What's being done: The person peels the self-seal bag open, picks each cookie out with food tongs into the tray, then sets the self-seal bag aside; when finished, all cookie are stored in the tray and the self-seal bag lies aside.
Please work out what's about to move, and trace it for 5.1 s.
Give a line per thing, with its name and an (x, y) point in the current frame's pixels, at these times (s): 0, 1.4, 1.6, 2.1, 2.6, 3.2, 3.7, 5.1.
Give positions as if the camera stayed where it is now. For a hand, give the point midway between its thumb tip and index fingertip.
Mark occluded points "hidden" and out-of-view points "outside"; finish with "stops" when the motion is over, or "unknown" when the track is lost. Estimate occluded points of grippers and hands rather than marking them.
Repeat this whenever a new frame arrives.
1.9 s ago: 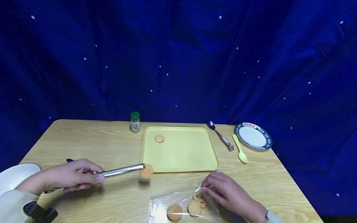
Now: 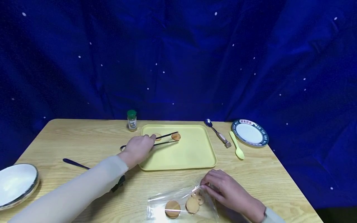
metal food tongs: (156, 141) (113, 202) (117, 201) (132, 201) (136, 200) (135, 202) (137, 202) (113, 157)
round pale golden cookie: (172, 209) (172, 209) (172, 209) (172, 209) (172, 209) (172, 211) (174, 212) (150, 148)
left hand: (155, 142) (105, 206) (113, 205) (130, 205) (132, 202) (132, 205) (132, 204) (111, 164)

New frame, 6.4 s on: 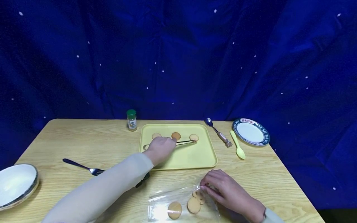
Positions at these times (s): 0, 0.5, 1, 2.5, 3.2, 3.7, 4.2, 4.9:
metal food tongs: (177, 144) (170, 139) (119, 166) (140, 205) (139, 203) (115, 197) (116, 154) (132, 157)
round speckled cookie: (175, 210) (175, 210) (175, 210) (175, 210) (173, 212) (154, 204) (150, 146) (157, 153)
left hand: (172, 143) (168, 142) (118, 172) (135, 207) (131, 204) (105, 200) (115, 161) (127, 158)

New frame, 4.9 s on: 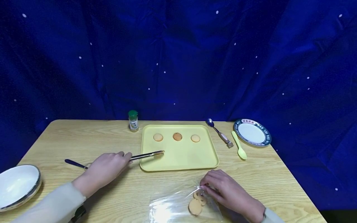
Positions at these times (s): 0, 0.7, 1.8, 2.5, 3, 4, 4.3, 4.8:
metal food tongs: (134, 157) (127, 162) (139, 199) (158, 203) (159, 205) (104, 190) (118, 163) (153, 153)
swirled butter cookie: (195, 207) (195, 207) (195, 207) (195, 207) (193, 209) (145, 189) (151, 155) (178, 148)
left hand: (128, 159) (128, 168) (135, 203) (152, 205) (154, 206) (101, 193) (115, 170) (150, 157)

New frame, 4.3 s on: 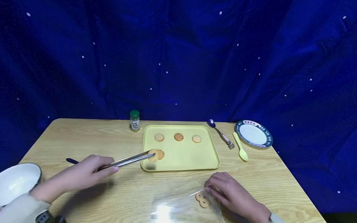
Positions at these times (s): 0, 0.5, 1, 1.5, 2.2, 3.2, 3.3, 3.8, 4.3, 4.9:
metal food tongs: (119, 163) (155, 153) (158, 156) (159, 159) (119, 183) (142, 196) (146, 196) (160, 197) (165, 198) (162, 196)
swirled butter cookie: (153, 155) (179, 148) (180, 151) stops
left hand: (117, 170) (151, 157) (151, 155) (158, 161) (113, 190) (139, 201) (142, 200) (159, 200) (162, 200) (157, 199)

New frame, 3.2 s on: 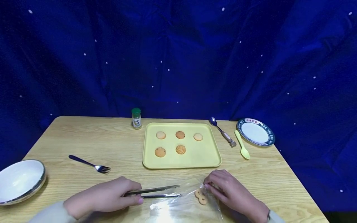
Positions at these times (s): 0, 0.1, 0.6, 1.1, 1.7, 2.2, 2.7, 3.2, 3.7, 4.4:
metal food tongs: (144, 193) (147, 193) (161, 195) (166, 196) (163, 194) (148, 194) (124, 197) (123, 199) (127, 200) (126, 179)
pretzel-shaped cookie: (201, 197) (201, 197) (201, 197) (201, 197) (199, 195) (187, 193) (166, 194) (165, 198) (169, 201) (167, 171)
left hand: (141, 198) (144, 197) (161, 197) (163, 198) (158, 196) (143, 198) (118, 203) (115, 206) (119, 205) (120, 186)

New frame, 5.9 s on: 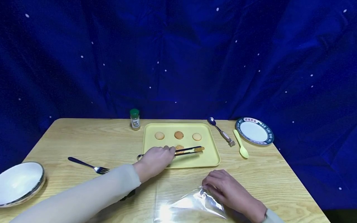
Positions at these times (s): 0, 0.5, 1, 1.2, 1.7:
metal food tongs: (176, 152) (176, 156) (156, 145) (134, 137) (108, 140)
left hand: (168, 152) (173, 158) (156, 150) (138, 143) (116, 137)

